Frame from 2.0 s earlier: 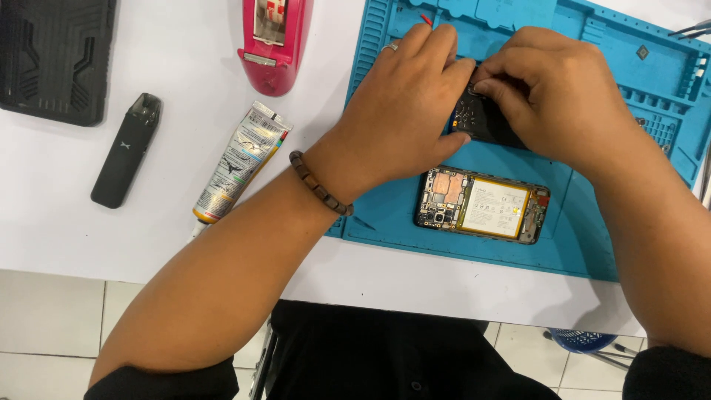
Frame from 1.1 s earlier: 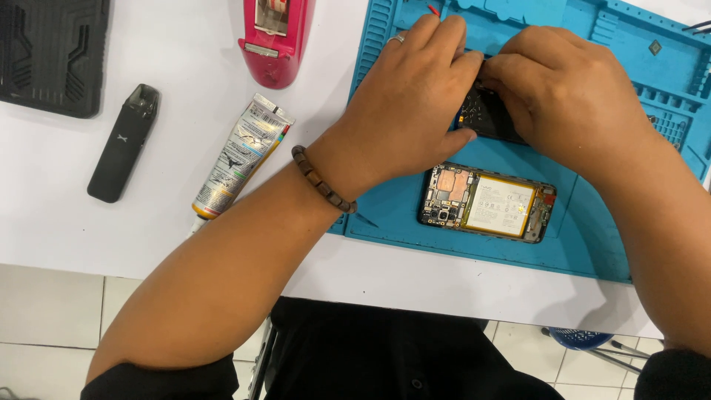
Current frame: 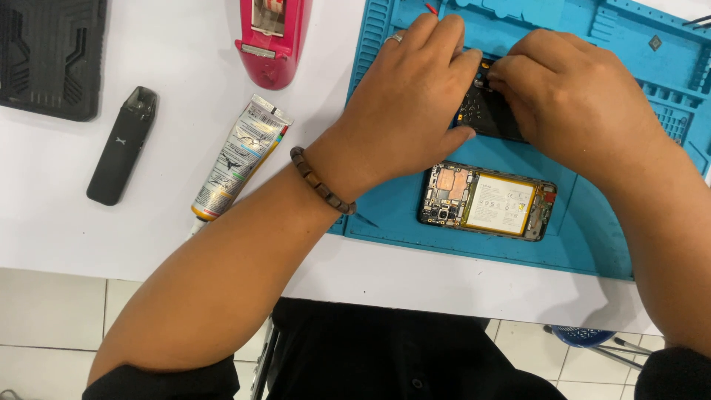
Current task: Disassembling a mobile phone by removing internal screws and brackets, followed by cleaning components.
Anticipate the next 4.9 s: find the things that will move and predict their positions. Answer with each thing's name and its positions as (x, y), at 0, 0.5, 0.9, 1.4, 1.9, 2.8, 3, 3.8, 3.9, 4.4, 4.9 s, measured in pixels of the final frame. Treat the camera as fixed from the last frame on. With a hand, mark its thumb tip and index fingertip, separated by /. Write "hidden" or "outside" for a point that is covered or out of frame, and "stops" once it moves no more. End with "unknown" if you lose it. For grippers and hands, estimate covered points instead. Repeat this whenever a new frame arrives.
small wad of white tissue: (498, 70) (503, 67) (494, 72) (483, 77) hidden hidden (500, 68) (526, 64) (567, 63) (644, 99) (671, 93)
left hand: (474, 131)/(456, 88) (472, 131)/(452, 92) (475, 131)/(456, 90) (472, 129)/(454, 89) (472, 133)/(456, 87) (474, 132)/(454, 91) (471, 131)/(453, 93) (474, 132)/(456, 88) (474, 131)/(457, 87) (479, 132)/(498, 52) (484, 132)/(509, 50)
right hand: (510, 78)/(502, 75) (522, 66)/(518, 66) (515, 77)/(513, 76) (504, 72)/(496, 70) (499, 74)/(494, 73) (505, 78)/(504, 72) (517, 65)/(514, 67) (545, 60)/(540, 63) (585, 54)/(580, 57) (641, 99)/(655, 86) outside

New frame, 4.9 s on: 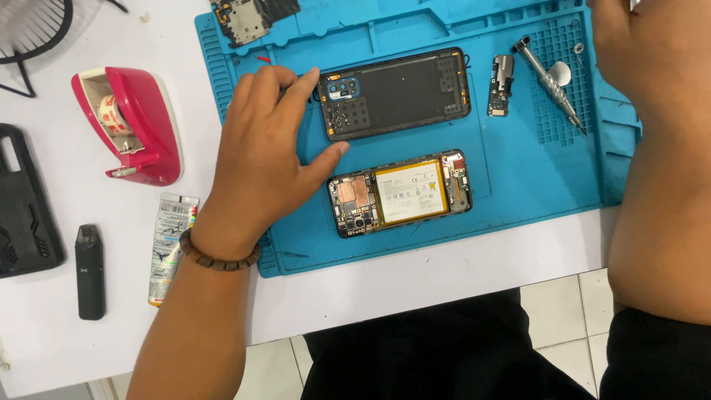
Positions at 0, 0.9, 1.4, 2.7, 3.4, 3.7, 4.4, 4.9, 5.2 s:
opened phone body with exposed battery: (400, 194) (400, 194) (392, 202) (351, 133) (332, 144) (343, 146) (346, 138) (357, 138) (367, 139)
small wad of white tissue: (485, 32) outside outside outside hidden hidden hidden hidden hidden
left hand: (343, 143)/(314, 72) (293, 116)/(289, 123) (303, 117)/(306, 115) (365, 166)/(342, 94) (329, 148)/(318, 104) (340, 157)/(324, 103) (341, 157)/(318, 103) (346, 158)/(325, 104) (354, 163)/(336, 110)
right hand: outside/(624, 30) (411, 243)/(391, 161) (403, 235)/(388, 147) (424, 230)/(403, 156) (417, 221)/(426, 189) (411, 221)/(415, 203) (405, 204)/(407, 194) (406, 207)/(408, 202) (409, 208)/(410, 205)

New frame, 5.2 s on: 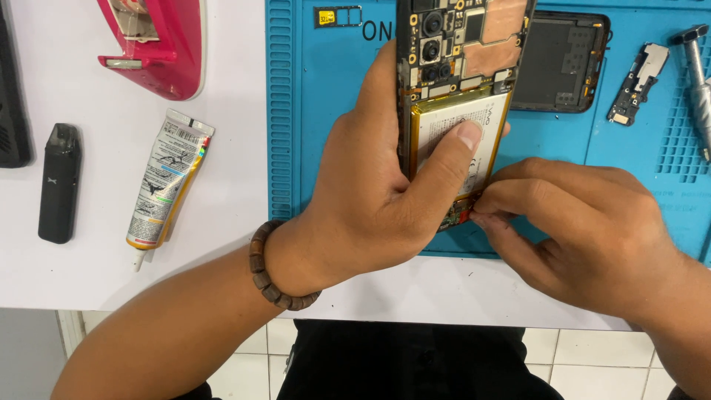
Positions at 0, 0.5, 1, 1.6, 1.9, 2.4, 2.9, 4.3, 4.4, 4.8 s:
opened phone body with exposed battery: (458, 107) (458, 101) (469, 110) (459, 105) (445, 104) (442, 103) (438, 104) (516, 146) (516, 147) (462, 69)
left hand: (471, 132)/(458, 48) (459, 124)/(442, 35) (471, 137)/(456, 51) (474, 131)/(451, 42) (465, 116)/(450, 42) (463, 122)/(445, 44) (464, 127)/(441, 45) (493, 143)/(487, 79) (494, 145)/(488, 78) (485, 145)/(422, 11)
right hand: (484, 209)/(488, 207) (479, 208)/(481, 205) (481, 211)/(481, 209) (484, 225)/(501, 201) (512, 224)/(522, 170) (525, 226)/(536, 163) (527, 227)/(539, 160) (563, 253)/(597, 162) (560, 253)/(595, 162) (573, 216)/(621, 88)

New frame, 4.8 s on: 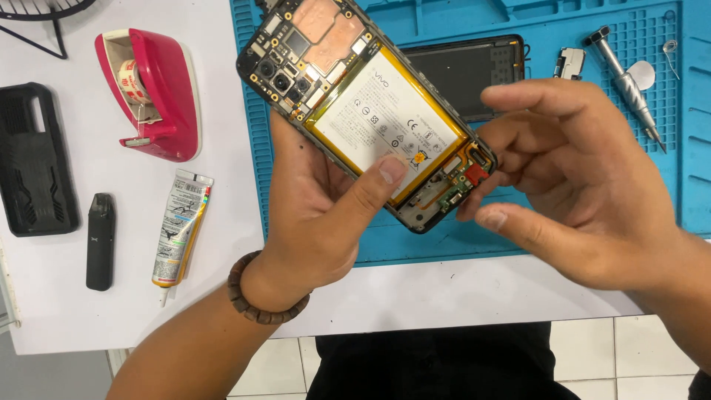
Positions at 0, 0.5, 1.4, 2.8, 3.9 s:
opened phone body with exposed battery: (367, 111) (371, 107) (396, 128) (371, 173) (350, 167)
left hand: (393, 165)/(334, 75) (391, 176)/(336, 87) (363, 170)/(324, 104) (438, 231)/(448, 151) (426, 225)/(441, 141)
right hand: (485, 211)/(493, 104) (489, 185)/(497, 98) (544, 126)/(539, 71) outside outside

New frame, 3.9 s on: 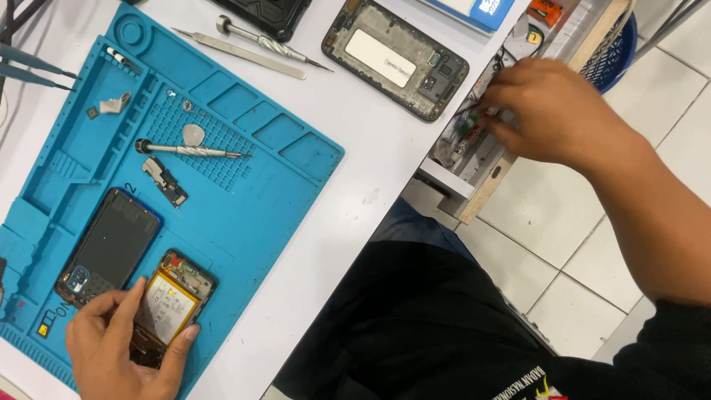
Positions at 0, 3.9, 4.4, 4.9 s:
opened phone body with exposed battery: (169, 308) (186, 310) stops
wood-fronted desk drawer: (517, 111) (499, 135) stops
purple toothbrush: hidden hidden outside (620, 163)

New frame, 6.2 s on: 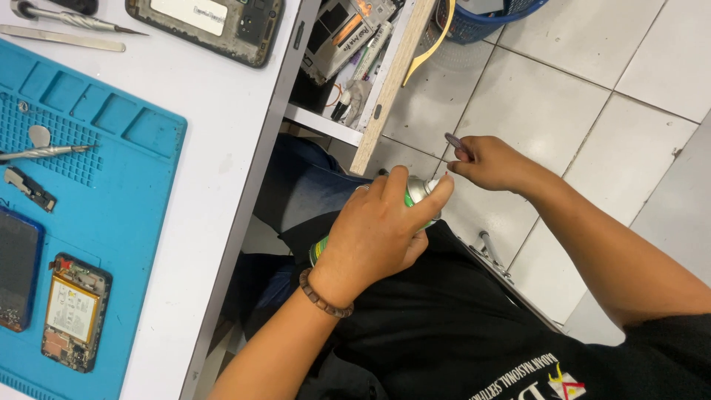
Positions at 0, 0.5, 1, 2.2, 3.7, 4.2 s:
green spray can with red straw: (409, 202) (393, 201) (391, 195) (390, 197) (350, 211) (350, 210)
purple toothbrush: (457, 143) (440, 147) (436, 151) (444, 136) (462, 161) (454, 142)
left hand: (410, 225)/(443, 181) (400, 218)/(424, 179) (395, 212)/(413, 172) (392, 215)/(411, 172) (368, 222)/(362, 191) (367, 225)/(361, 189)
right hand: (448, 165)/(470, 166) (455, 154)/(458, 152) (455, 153)/(450, 146) (447, 146)/(460, 146) (455, 162)/(473, 173) (442, 144)/(470, 155)

